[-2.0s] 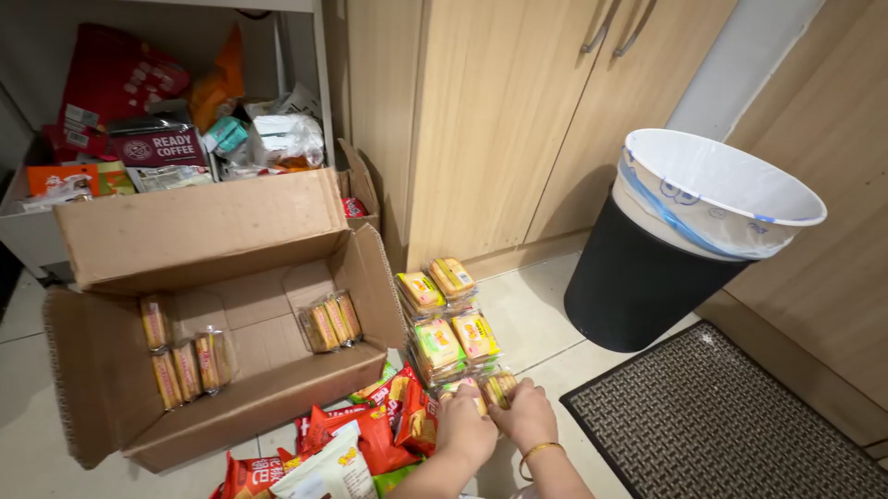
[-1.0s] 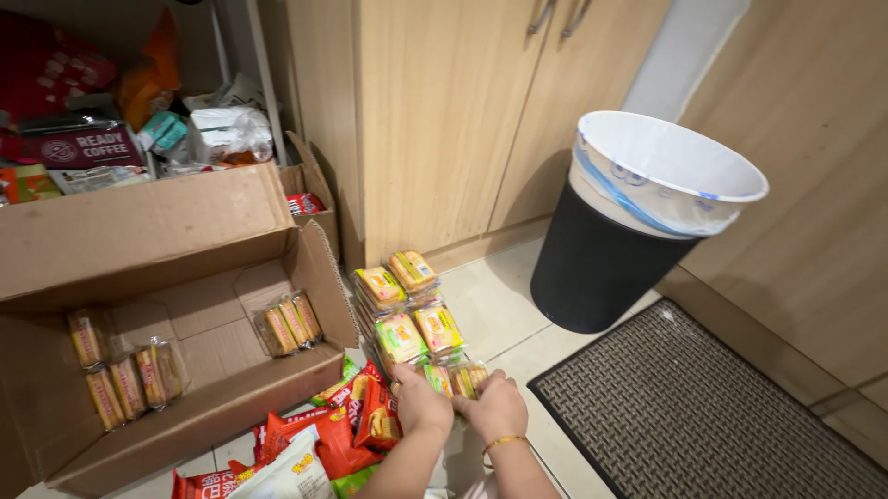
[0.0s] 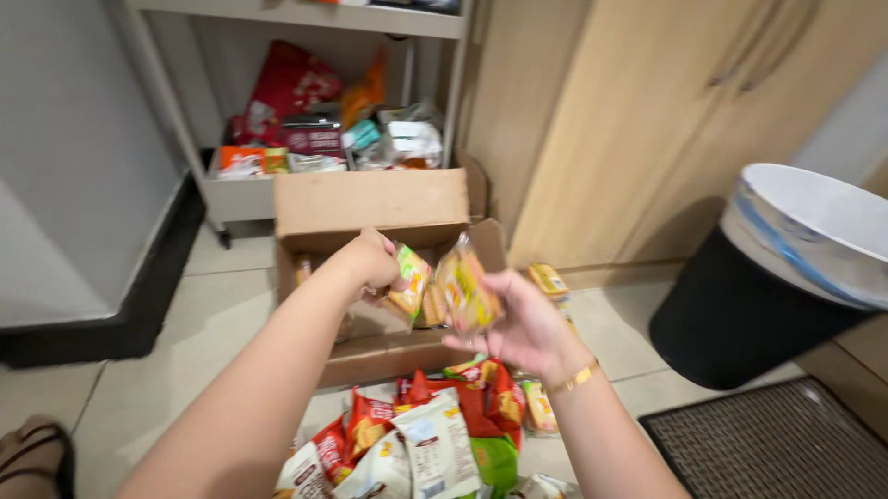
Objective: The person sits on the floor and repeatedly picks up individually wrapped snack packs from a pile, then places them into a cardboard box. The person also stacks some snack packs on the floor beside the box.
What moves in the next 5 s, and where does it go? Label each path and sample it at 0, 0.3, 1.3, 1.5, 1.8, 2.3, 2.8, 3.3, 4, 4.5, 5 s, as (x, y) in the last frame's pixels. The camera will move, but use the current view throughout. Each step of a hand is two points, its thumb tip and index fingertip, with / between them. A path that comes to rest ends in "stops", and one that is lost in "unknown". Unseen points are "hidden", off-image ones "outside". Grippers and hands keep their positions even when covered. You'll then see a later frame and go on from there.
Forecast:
green-label cracker pack: (408, 283) (368, 287) (351, 285) (351, 288) (356, 287) (383, 305) (394, 302) (396, 302) (389, 296) (403, 298) (395, 307)
yellow-label cracker pack: (466, 288) (413, 253) (406, 303) (404, 303) (400, 305) (408, 306) stops
green-label cracker pack: hidden hidden hidden hidden hidden hidden (513, 387) (513, 387) (513, 387) (516, 386) (468, 345)
left hand: (406, 286)/(392, 252) (368, 279)/(335, 256) (345, 287)/(335, 287) (354, 299)/(331, 285) (357, 296)/(338, 281) (371, 307)/(360, 288) (392, 316)/(374, 287) (396, 309)/(376, 292) (403, 308)/(372, 283) (402, 306)/(383, 285) (423, 278)/(420, 283)
right hand: (491, 278)/(457, 281) (414, 244)/(395, 252) (405, 302)/(408, 276) (400, 302)/(405, 276) (394, 304)/(412, 270) (404, 257)/(418, 249) (460, 282)/(457, 278) (460, 315)/(459, 316) (558, 386)/(559, 385) (518, 414)/(547, 385) (501, 368)/(506, 351)

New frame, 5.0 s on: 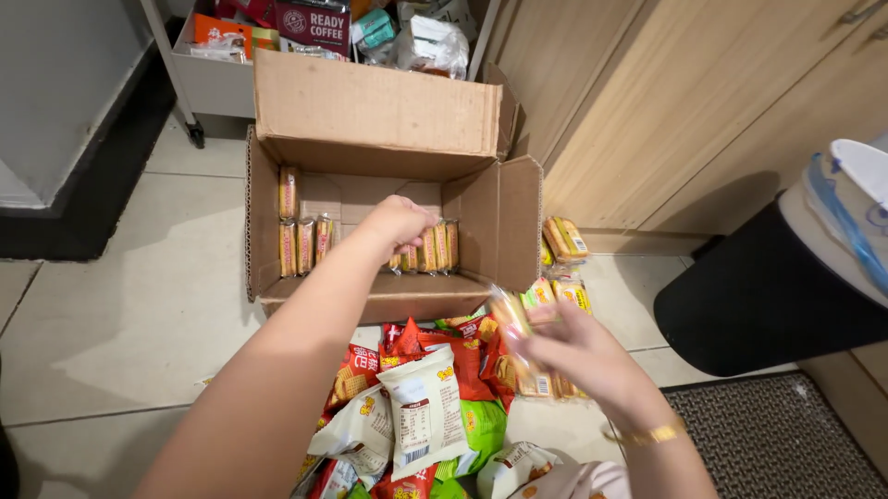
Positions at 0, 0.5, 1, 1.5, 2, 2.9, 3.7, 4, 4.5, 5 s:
green-label cracker pack: (509, 317) (386, 183) (371, 213) (380, 228) (375, 231) (368, 236) stops
yellow-label cracker pack: (569, 383) hidden hidden hidden hidden (577, 357) (609, 356) (524, 250) (380, 194) (358, 224)
left hand: (437, 220)/(431, 226) (383, 171)/(387, 169) (378, 224)/(375, 205) (378, 253)/(363, 217) (391, 226)/(363, 210) (571, 374)/(564, 362) (601, 352)/(585, 350) (520, 254)/(508, 250) (394, 206)/(376, 199) (356, 232)/(349, 231)
right hand: (529, 342)/(532, 321) (389, 186)/(394, 188) (367, 224)/(373, 203) (381, 232)/(374, 219) (414, 232)/(408, 212) (567, 375)/(597, 367) (611, 386)/(644, 367) (523, 291)/(554, 260) (390, 227)/(390, 195) (364, 243)/(362, 215)

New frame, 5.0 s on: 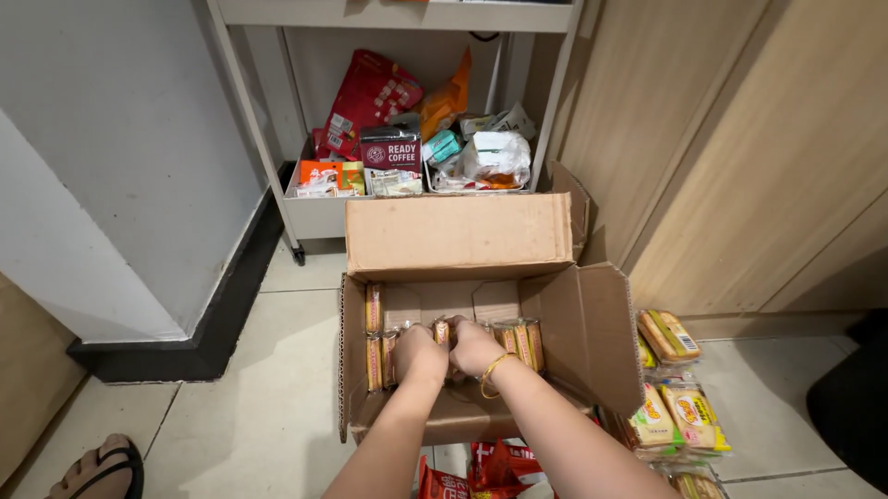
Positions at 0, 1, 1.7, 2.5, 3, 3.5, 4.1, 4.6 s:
clear-wrapped cracker pack: hidden hidden (690, 480) outside (521, 331) (438, 320) (428, 340) (424, 341)
left hand: (440, 345)/(433, 343) (557, 383)/(531, 384) outside/(687, 493) outside (538, 345)/(531, 329) (438, 331)/(429, 315) (424, 353)/(413, 331) (422, 361)/(413, 339)
right hand: (448, 357)/(445, 325) (582, 406)/(574, 384) outside/(721, 489) outside (528, 364)/(511, 335) (434, 331)/(433, 321) (429, 354)/(433, 328) (426, 354)/(437, 333)

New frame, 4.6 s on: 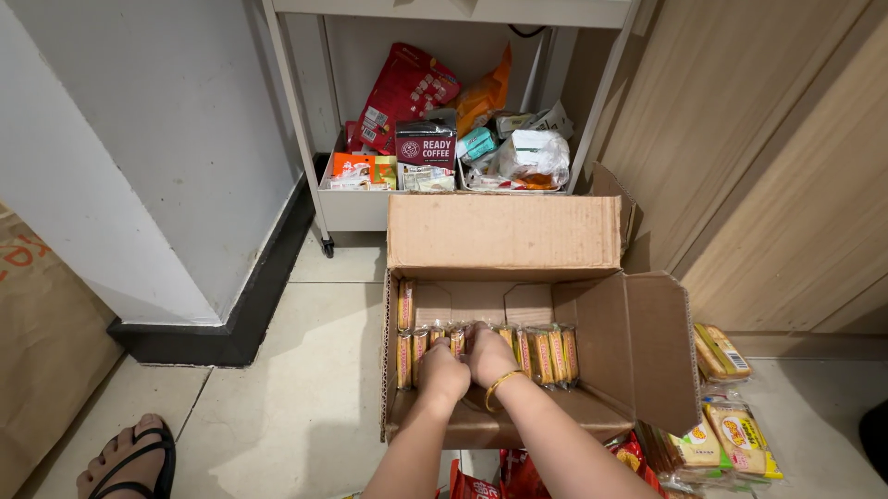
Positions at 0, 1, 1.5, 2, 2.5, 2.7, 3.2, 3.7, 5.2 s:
yellow-label cracker pack: (741, 438) (741, 438) (740, 427) (744, 429) (837, 482) (764, 464) (539, 303) (564, 295) (556, 319)
left hand: (456, 365)/(446, 341) (781, 472)/(760, 449) (749, 491)/(726, 446) (746, 491)/(711, 443) outside outside (540, 322)/(555, 331) (536, 329)/(543, 308) (556, 339)/(554, 317)
right hand: (460, 358)/(471, 337) (825, 459)/(837, 453) (745, 455)/(784, 442) (753, 454)/(795, 448) outside outside (552, 329)/(551, 330) (563, 312)/(579, 316) (587, 324)/(577, 285)

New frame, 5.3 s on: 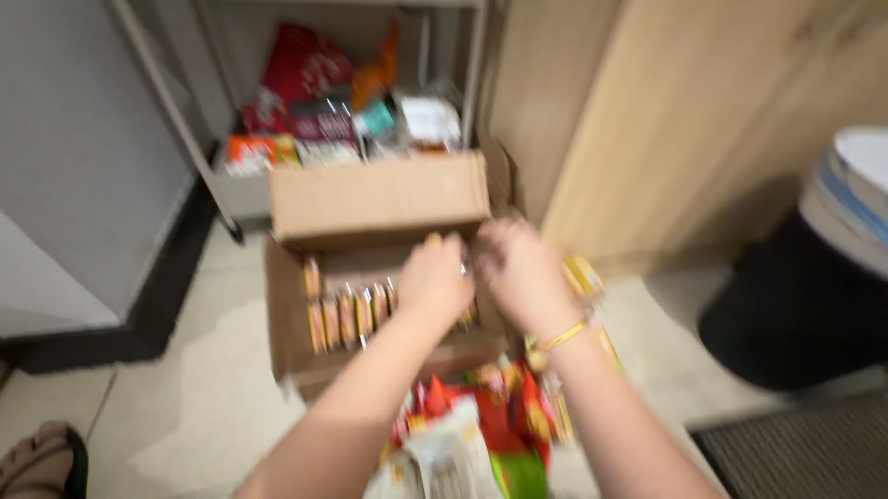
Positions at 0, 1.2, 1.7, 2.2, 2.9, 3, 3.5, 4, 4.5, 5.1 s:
green-edged cracker pack: hidden (573, 403) (605, 444) (409, 300) (427, 257) (428, 257) stops
left hand: (464, 269)/(460, 254) (588, 387)/(581, 377) (582, 447)/(603, 386) (384, 321)/(370, 296) (405, 254)/(414, 244) (405, 255)/(415, 246) (411, 261)/(413, 252) (503, 256)/(494, 255) (577, 356)/(557, 322) (572, 353)/(546, 325)
right hand: (485, 258)/(485, 234) (561, 428)/(599, 402) (641, 477)/(618, 435) (427, 325)/(421, 296) (441, 256)/(437, 252) (439, 254)/(436, 253) (434, 260)/(434, 252) (595, 245)/(595, 242) (576, 340)/(584, 342) (561, 342)/(572, 354)

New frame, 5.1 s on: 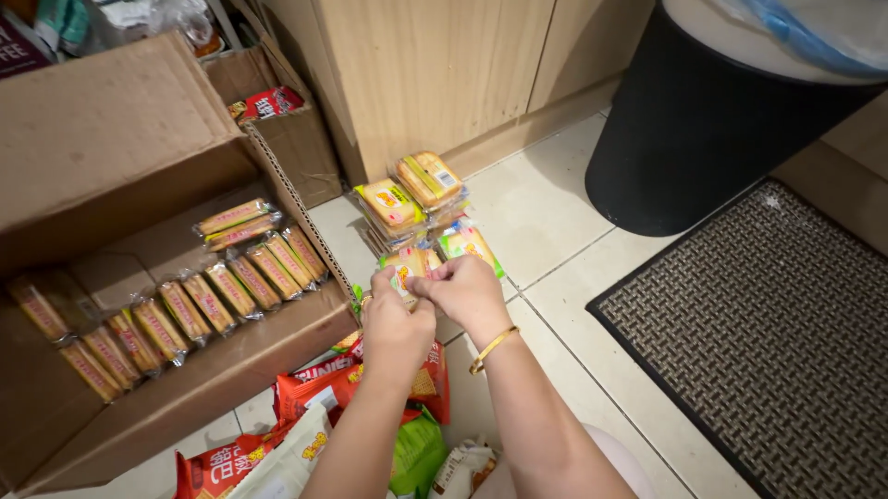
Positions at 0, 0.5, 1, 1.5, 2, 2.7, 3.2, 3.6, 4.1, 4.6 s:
green-label cracker pack: (404, 274) (454, 353) (25, 364) (98, 250) hidden hidden hidden (212, 206) stops
left hand: (426, 296)/(388, 268) (395, 414)/(332, 322) outside (8, 290)/(27, 276) (100, 272)/(100, 248) (174, 273)/(153, 224) outside (420, 330)/(414, 304) (448, 332)/(430, 290) (453, 333)/(432, 291)
right hand: (411, 285)/(433, 291) (442, 374)/(473, 359) outside (63, 263)/(69, 259) (140, 237)/(138, 233) (198, 222)/(194, 212) (110, 214)/(128, 206) (464, 257)/(485, 242) (444, 277)/(475, 260) (448, 280)/(477, 266)

